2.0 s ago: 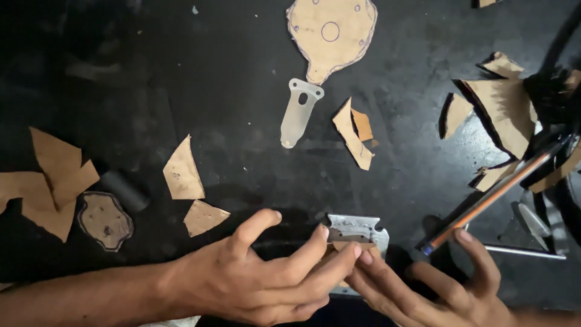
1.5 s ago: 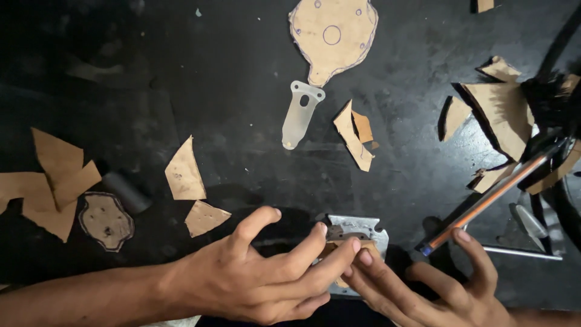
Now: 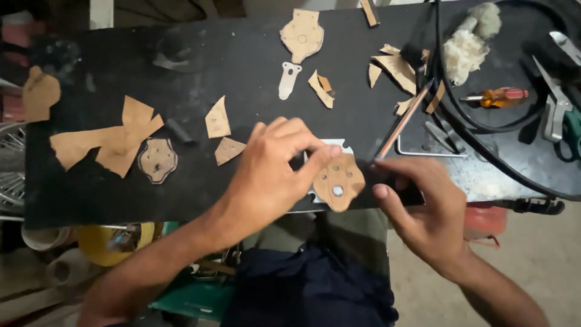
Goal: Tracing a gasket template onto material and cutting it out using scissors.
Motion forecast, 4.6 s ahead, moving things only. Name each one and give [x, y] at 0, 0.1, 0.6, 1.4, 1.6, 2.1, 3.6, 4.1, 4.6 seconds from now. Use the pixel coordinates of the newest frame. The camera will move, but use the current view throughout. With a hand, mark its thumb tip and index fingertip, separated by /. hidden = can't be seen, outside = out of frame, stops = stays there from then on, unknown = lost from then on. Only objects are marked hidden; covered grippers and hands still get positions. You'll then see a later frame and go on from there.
brown paper gasket with holes and traced outline: [340, 182] [345, 190] [319, 190] [310, 188] [320, 189] [276, 183] [271, 159] [269, 159] [269, 154]
left hand: [338, 151]/[324, 160] [343, 162]/[329, 169] [313, 175]/[312, 196] [303, 168]/[314, 187] [315, 183]/[317, 194] [285, 185]/[277, 183] [272, 160]/[282, 165] [255, 159]/[271, 167] [246, 159]/[275, 170]
right hand: [375, 187]/[375, 168] [367, 188]/[363, 181] [345, 190]/[339, 193] [332, 188]/[328, 192] [338, 176]/[334, 180] [395, 191]/[393, 187] outside unknown

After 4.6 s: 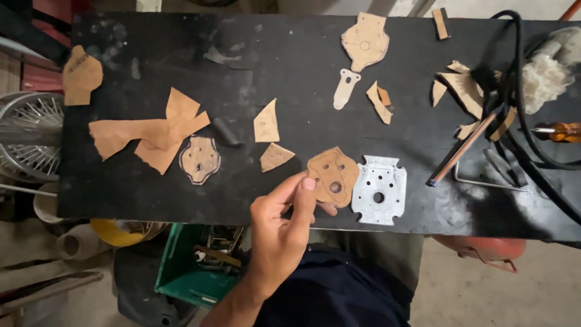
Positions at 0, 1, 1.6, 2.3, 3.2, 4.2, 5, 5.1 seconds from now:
brown paper gasket with holes and traced outline: [332, 178] [375, 206] [346, 205] [381, 224] [391, 213] [329, 178] [276, 171] [289, 177]
green-handled scissors: hidden [487, 215] [501, 219] [461, 207] [439, 253] [405, 260] [523, 260] [529, 259]
left hand: [310, 183]/[333, 194] [349, 202]/[356, 209] [322, 195]/[315, 195] [359, 213]/[356, 208] [368, 217]/[362, 209] [303, 186]/[299, 176] [252, 182]/[243, 179] [260, 188]/[253, 184]
right hand: [580, 272]/[580, 252] [434, 243]/[434, 212] [450, 238]/[453, 216] [416, 244]/[417, 222] [433, 308]/[401, 267] [403, 313]/[391, 277] [553, 277]/[514, 270] [576, 305]/[542, 258]

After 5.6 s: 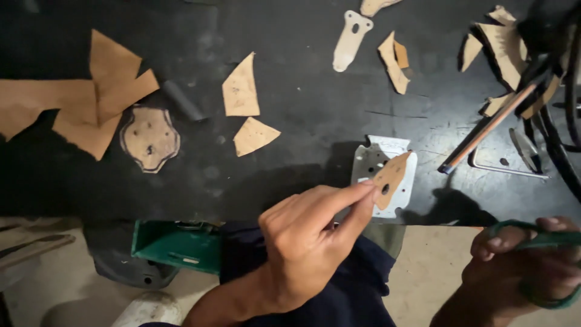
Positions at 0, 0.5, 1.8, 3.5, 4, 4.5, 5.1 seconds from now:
brown paper gasket with holes and traced outline: [389, 180] [388, 175] [388, 213] [359, 145] stops
green-handled scissors: [549, 243] [552, 239] [536, 256] hidden hidden outside outside
orange pen with blue end: [488, 128] [488, 128] [488, 128] [488, 128] [488, 128] [488, 128] [472, 146]
long jagged brown paper scrap: [80, 98] [80, 98] [80, 98] [80, 98] [66, 91] [99, 77] [114, 69]
left hand: [371, 189]/[366, 188] [372, 179]/[372, 181] [394, 228]/[386, 223] [392, 281]/[406, 250] [67, 132]/outside [132, 124]/[63, 49] [137, 103]/[101, 45]
right hand: [576, 273]/[539, 230] [575, 268]/[539, 220] [493, 306]/[465, 233] unknown

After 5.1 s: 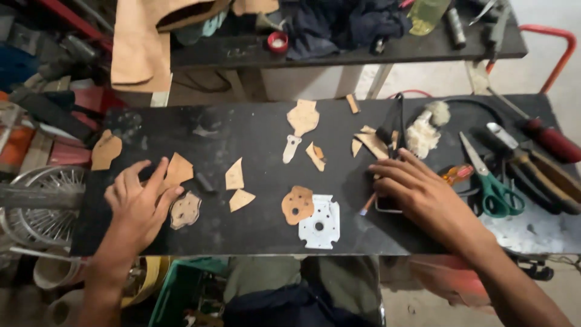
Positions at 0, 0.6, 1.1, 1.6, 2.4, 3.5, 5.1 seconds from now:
orange pen with blue end: [369, 203] [360, 183] [392, 204] [405, 204] [401, 203] [419, 214] [425, 214]
small flat metal reed plate: [291, 148] [291, 148] [289, 146] [290, 146] [301, 93] [321, 59] hidden
long jagged brown paper scrap: [172, 175] [135, 176] [142, 170] stops
left hand: [179, 192]/[169, 166] [160, 176]/[163, 156] [292, 161]/[290, 134] [293, 162]/[287, 134] [298, 101]/[298, 106] [308, 59]/[311, 55] unknown
right hand: [384, 206]/[376, 190] [378, 192]/[371, 182] [388, 205]/[389, 203] [400, 204]/[402, 203] [399, 203]/[399, 199] [419, 203]/[420, 202] [424, 202]/[426, 199]

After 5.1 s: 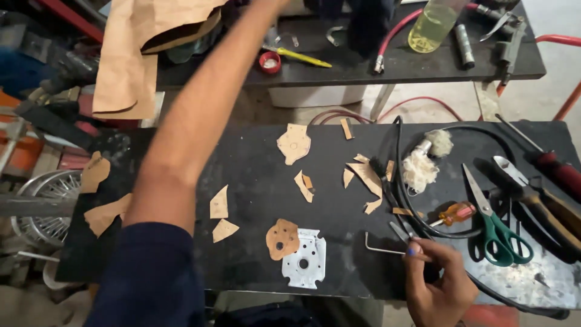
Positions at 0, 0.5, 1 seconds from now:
right hand: [417, 245]/[420, 241] [423, 242]/[424, 239] [469, 183]/[494, 164]

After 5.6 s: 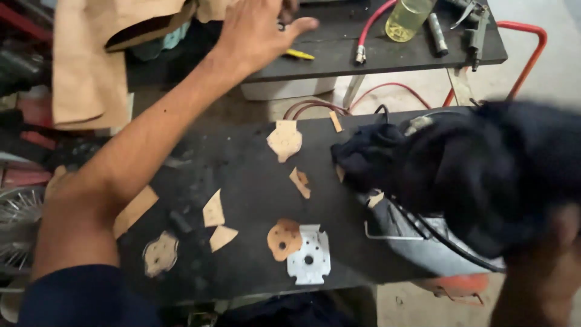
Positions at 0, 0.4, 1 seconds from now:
dark navy cloth: [463, 173] [389, 34] [357, 28]
left hand: [315, 24]/[289, 15] [329, 3]/[342, 21] [286, 49]/[277, 20]
right hand: [558, 217]/[554, 192] [526, 44]/[534, 13] [391, 34]/outside

